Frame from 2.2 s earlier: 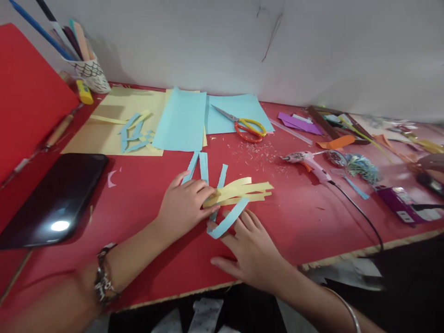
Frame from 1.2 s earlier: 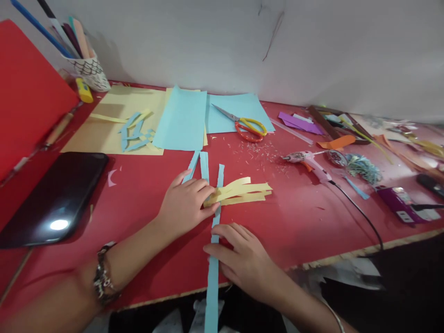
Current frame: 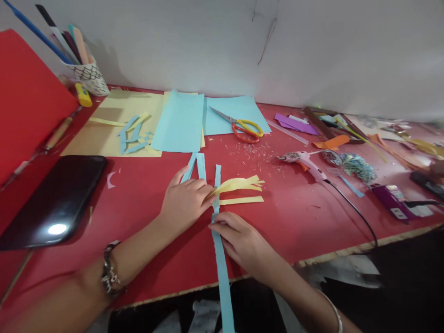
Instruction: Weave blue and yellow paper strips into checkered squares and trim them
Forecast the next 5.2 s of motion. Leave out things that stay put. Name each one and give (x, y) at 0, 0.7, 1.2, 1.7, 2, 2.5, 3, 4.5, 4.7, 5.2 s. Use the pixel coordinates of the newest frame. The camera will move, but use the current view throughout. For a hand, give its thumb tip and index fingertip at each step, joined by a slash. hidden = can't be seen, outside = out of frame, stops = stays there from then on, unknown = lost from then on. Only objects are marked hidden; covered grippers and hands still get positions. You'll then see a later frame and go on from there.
long blue paper strip: (219, 248) (208, 247) (220, 249) (216, 251) (226, 248) stops
yellow paper strip weave: (229, 189) (227, 190) (225, 190) (222, 189) stops
left hand: (215, 191)/(209, 195) (208, 188)/(208, 194) (199, 184)/(204, 183) (197, 183)/(203, 183) (197, 184)/(203, 184) (197, 183)/(203, 185) (197, 183)/(204, 183) (197, 183)/(203, 187) stops
right hand: (220, 233)/(208, 232) (222, 221)/(214, 216) (221, 221)/(215, 206) (221, 223)/(214, 199) (238, 200)/(222, 189) (233, 185)/(236, 192) (231, 186)/(231, 192) (246, 184)/(242, 193) (245, 184)/(245, 193) (241, 188)/(240, 197)

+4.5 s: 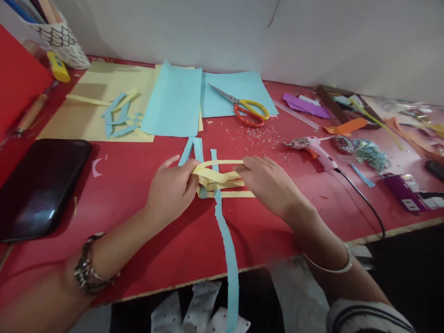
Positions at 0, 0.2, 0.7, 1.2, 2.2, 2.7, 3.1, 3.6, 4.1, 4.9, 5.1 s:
long blue paper strip: (228, 240) (228, 240) (228, 240) (228, 240) (228, 240) (228, 240) (228, 240) (230, 241) (220, 185) (218, 189) (218, 189)
yellow paper strip weave: (220, 179) (220, 179) (220, 179) (223, 178) (219, 180) (214, 180) (215, 182) (217, 182) (207, 181) stops
left hand: (193, 172)/(200, 176) (193, 172)/(201, 178) (192, 172)/(201, 176) (193, 172)/(199, 180) (198, 172)/(197, 182) (203, 178)/(198, 185) (193, 172)/(197, 188) (192, 172)/(203, 187) (193, 168)/(198, 186) (195, 169)/(190, 191) (195, 167)/(191, 193)
right hand: (248, 173)/(244, 183) (248, 172)/(247, 183) (243, 178)/(241, 187) (239, 167)/(235, 165) (227, 155)/(220, 153) (199, 163)/(195, 153) (229, 191)/(209, 175) (225, 238)/(218, 242) (217, 177)/(215, 165) (218, 187)/(213, 156) (219, 187)/(219, 176)

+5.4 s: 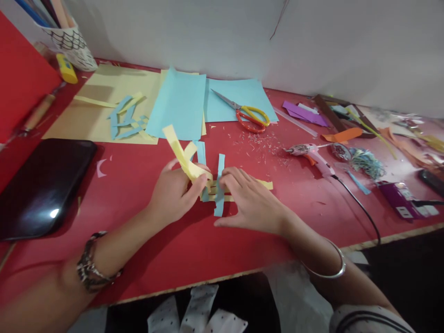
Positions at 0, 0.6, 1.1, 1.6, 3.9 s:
yellow paper strip weave: (210, 184) (225, 181) (225, 183) (226, 183) (213, 182)
left hand: (203, 174)/(197, 197) (210, 183)/(210, 182) (214, 192)/(210, 182) (211, 194)/(210, 187) (201, 172)/(199, 197)
right hand: (214, 222)/(219, 192) (216, 217)/(212, 191) (214, 211)/(212, 192) (216, 201)/(212, 194) (225, 201)/(223, 200)

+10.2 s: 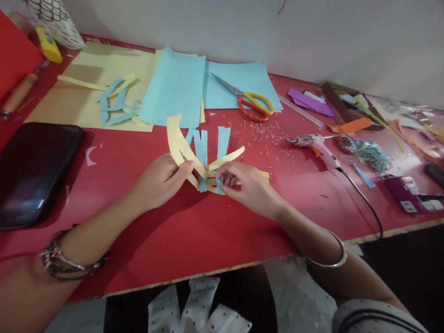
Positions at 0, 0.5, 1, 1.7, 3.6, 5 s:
long blue paper strip: (219, 181) (220, 179) (221, 177) (223, 172) (230, 181) (217, 177)
right hand: (224, 186)/(219, 183) (224, 186)/(225, 175) (222, 179)/(230, 169) (224, 177)/(230, 171) (233, 183)/(226, 185) (220, 169)/(223, 162)

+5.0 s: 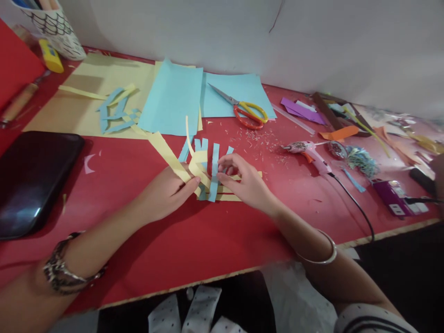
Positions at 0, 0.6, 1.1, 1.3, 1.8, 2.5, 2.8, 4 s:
long blue paper strip: (214, 183) (222, 189) (213, 231) (213, 227) (225, 222) (221, 220) stops
left hand: (198, 176)/(200, 190) (200, 176)/(208, 190) (201, 177)/(209, 192) (201, 177)/(206, 193) (201, 177)/(211, 190) (201, 177)/(201, 195) (196, 188)/(208, 192) (208, 176)/(195, 198)
right hand: (217, 175)/(220, 169) (225, 179)/(223, 156) (235, 224)/(233, 215) (219, 222)/(207, 212) (227, 216)/(219, 223) (216, 198)/(217, 192) (216, 186)/(213, 188) (214, 185)/(211, 186)

